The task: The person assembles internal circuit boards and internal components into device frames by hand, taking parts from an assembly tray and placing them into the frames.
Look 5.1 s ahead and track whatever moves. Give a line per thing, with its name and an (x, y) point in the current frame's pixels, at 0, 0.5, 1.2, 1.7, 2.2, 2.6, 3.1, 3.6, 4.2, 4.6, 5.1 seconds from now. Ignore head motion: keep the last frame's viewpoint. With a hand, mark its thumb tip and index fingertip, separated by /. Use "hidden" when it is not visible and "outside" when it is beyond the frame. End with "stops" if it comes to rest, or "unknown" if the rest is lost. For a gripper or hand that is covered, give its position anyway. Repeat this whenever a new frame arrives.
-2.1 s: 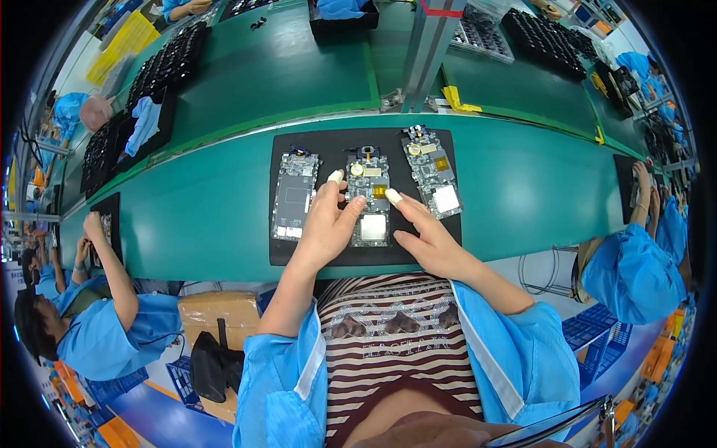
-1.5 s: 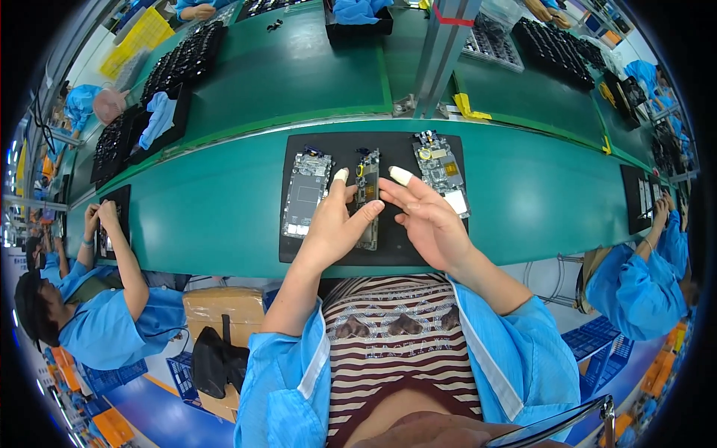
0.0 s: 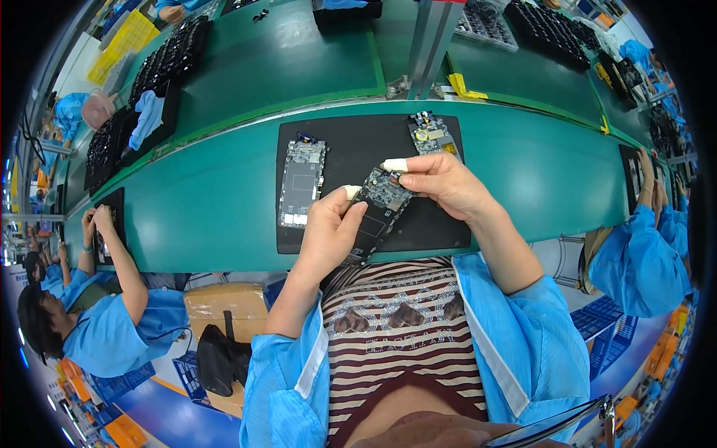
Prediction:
phone circuit board: (376, 213) (375, 206) (371, 184) (360, 173) stops
phone circuit board: (432, 140) (432, 140) (433, 159) (429, 162) (421, 167) (405, 188) (416, 214) (416, 215) (421, 210) (420, 215) (428, 198)
left hand: (362, 204)/(362, 205) (361, 200)/(358, 204) (360, 167)/(356, 157) (409, 184)/(400, 151) (391, 161)/(394, 157) (389, 182)/(394, 169) (399, 202)/(411, 192) (400, 205)/(405, 198) (403, 205)/(400, 203) (402, 205)/(398, 206) (412, 180)/(415, 175)
right hand: (400, 181)/(385, 167) (395, 177)/(382, 167) (440, 157)/(438, 131) (455, 154)/(456, 131) (447, 166)/(437, 136) (445, 158)/(439, 129) (439, 173)/(419, 166) (443, 179)/(424, 169) (441, 181)/(425, 163) (439, 194)/(429, 184) (461, 161)/(446, 140)

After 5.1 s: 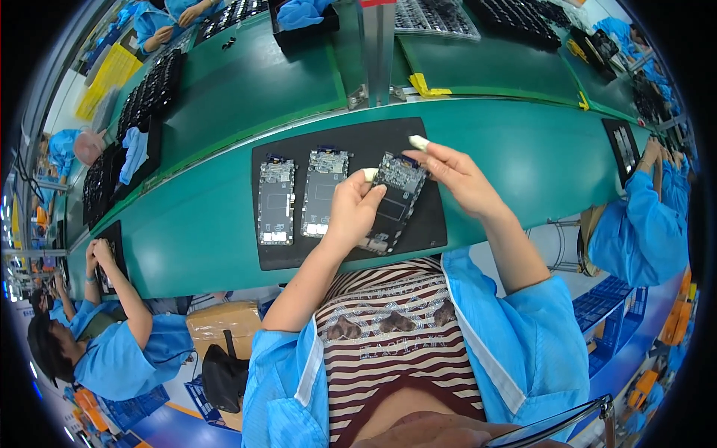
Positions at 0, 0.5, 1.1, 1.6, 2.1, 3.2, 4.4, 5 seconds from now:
phone circuit board: (276, 200) (276, 200) (276, 200) (352, 171) (355, 178) (362, 183) (363, 188) (348, 180)
phone circuit board: (393, 203) (459, 167) stops
plain black foam tray: (348, 193) (348, 195) (397, 179) (409, 178) stops
left hand: (383, 187)/(386, 181) (328, 195)/(310, 173) (331, 204)/(304, 185) (368, 188)/(318, 152) (356, 181)/(328, 160) (348, 183)/(346, 167) (344, 184)/(346, 180) (333, 160)/(329, 150)
right hand: (427, 161)/(412, 142) (440, 181)/(438, 155) (420, 193)/(418, 159) (388, 147)/(381, 121) (398, 142)/(392, 120) (382, 160)/(366, 147) (377, 169)/(363, 158) (397, 136)/(397, 114)

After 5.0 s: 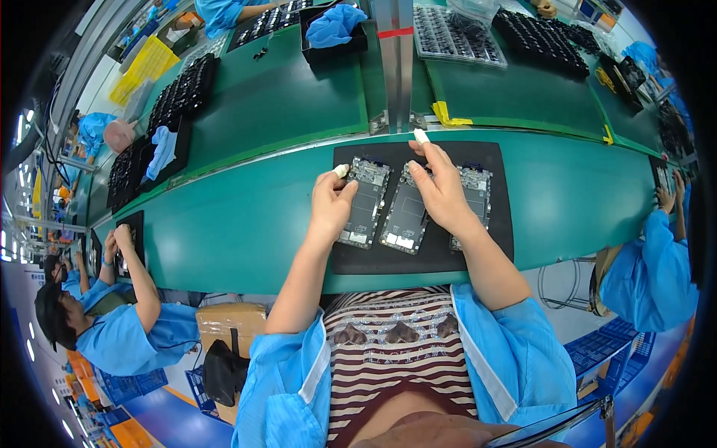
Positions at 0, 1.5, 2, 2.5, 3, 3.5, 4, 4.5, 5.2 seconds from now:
phone circuit board: (364, 202) (591, 194) (591, 194) hidden hidden hidden hidden hidden hidden
plain black foam tray: (422, 207) (600, 197) (605, 199) hidden hidden hidden hidden hidden hidden
left hand: (352, 181)/(350, 170) (408, 230)/(414, 207) (425, 236)/(428, 208) (330, 186)/(319, 165) (339, 176)/(327, 156) (316, 172)/(303, 158) (297, 168)/(285, 162) (291, 168)/(280, 161) (284, 171)/(278, 169)
right hand: (413, 165)/(416, 142) (556, 192)/(557, 180) (537, 188)/(533, 168) (546, 159)/(543, 143) (551, 162)/(553, 145) (523, 146)/(521, 127) (474, 125)/(472, 110) (469, 120)/(469, 100) (465, 119)/(466, 97)

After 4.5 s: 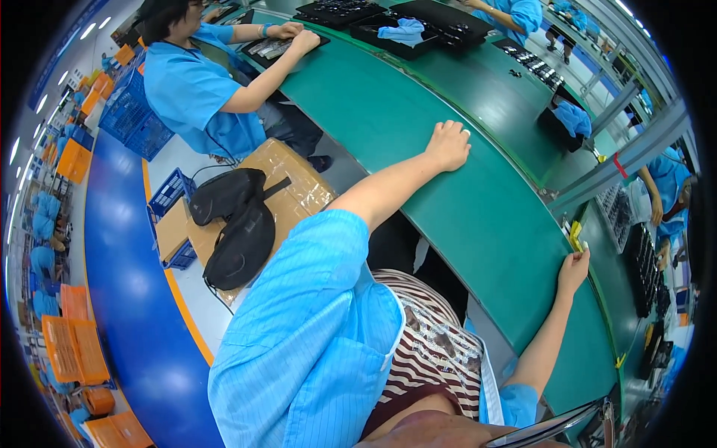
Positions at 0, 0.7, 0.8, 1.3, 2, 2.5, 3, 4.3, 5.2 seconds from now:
slotted black foam tray: (280, 48) (280, 48) (280, 48) (280, 48) (280, 48) (280, 48) (348, 102) (470, 200) (473, 203)
phone circuit board: hidden hidden hidden hidden hidden (333, 74) (333, 74) (460, 180) (479, 205)
left hand: (467, 148)/(464, 136) (460, 145)/(455, 138) (465, 147)/(459, 140) (465, 144)/(462, 139) (463, 148)/(461, 142) (424, 155)/(415, 137) (415, 128)/(394, 113) (465, 200)/(456, 171) (463, 205)/(473, 206)
right hand: (572, 254)/(584, 245) (570, 252)/(582, 241) (571, 253)/(584, 243) (572, 251)/(584, 242) (565, 257)/(580, 246) (560, 260)/(575, 249) (560, 264)/(573, 253) (541, 213)/(563, 207) (502, 208)/(488, 199)

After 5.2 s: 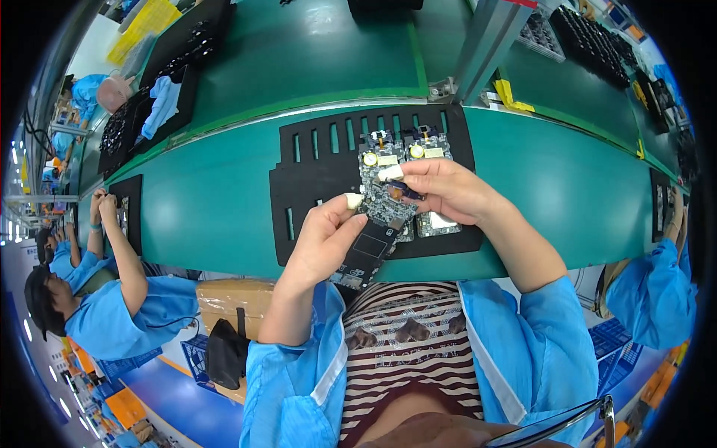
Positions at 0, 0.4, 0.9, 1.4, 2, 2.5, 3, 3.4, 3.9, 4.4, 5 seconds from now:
phone circuit board: (375, 233) (382, 221) (381, 222) (383, 214) (353, 211) (306, 196) (305, 203) stops
phone circuit board: (381, 166) (381, 166) (381, 166) (381, 166) (381, 166) (381, 166) (384, 174) (368, 165) (391, 209) stops
left hand: (366, 219)/(376, 205) (365, 214)/(376, 197) (364, 211)/(360, 217) (368, 206)/(363, 211) (340, 195)/(348, 184) (346, 178)/(310, 148) (382, 201)/(357, 155) (357, 184)/(349, 181) (376, 208)/(374, 203) (370, 213)/(372, 205) (367, 215)/(370, 204)
right hand: (406, 178)/(383, 176) (408, 174)/(389, 176) (405, 184)/(384, 180) (405, 186)/(389, 180) (415, 171)/(401, 136) (431, 143)/(427, 114) (428, 144)/(426, 114) (426, 146)/(421, 116) (412, 155)/(386, 153) (410, 169)/(390, 168) (409, 178)/(392, 169)

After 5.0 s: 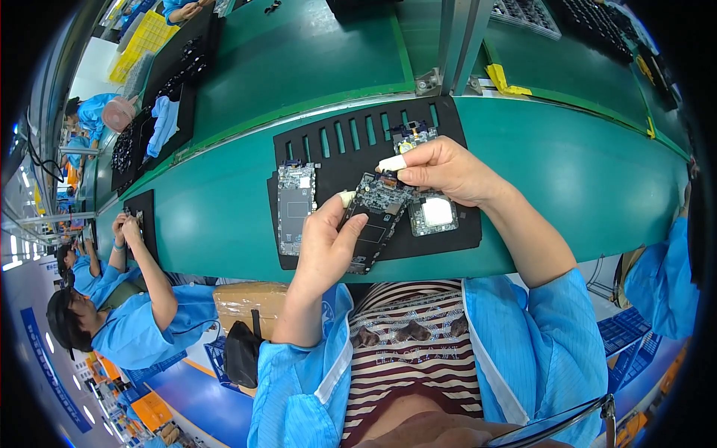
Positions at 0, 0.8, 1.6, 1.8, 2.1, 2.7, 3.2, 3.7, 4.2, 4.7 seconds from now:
slotted black foam tray: (373, 183) (373, 183) (373, 183) (373, 183) (373, 183) (356, 193) (363, 192) stops
phone circuit board: (374, 220) (376, 216) (370, 221) (359, 202) (351, 200) (338, 207) stops
phone circuit board: (427, 195) (427, 195) (427, 195) (427, 195) (427, 195) (399, 170) (398, 204) (408, 228) (414, 229) (415, 226)
left hand: (362, 217)/(364, 206) (368, 209)/(359, 212) (363, 201)/(357, 207) (346, 174)/(343, 167) (337, 178)/(313, 156) (401, 190)/(382, 161) (374, 190)/(363, 193) (387, 211)/(389, 205) (386, 209)/(389, 204) (388, 204)/(380, 208)
right hand: (400, 177)/(382, 170) (394, 175)/(376, 163) (390, 187)/(382, 180) (410, 148)/(404, 135) (472, 131)/(475, 107) (446, 136)/(445, 112) (424, 142)/(404, 133) (415, 166)/(391, 165) (425, 171)/(405, 165) (422, 176)/(400, 159)

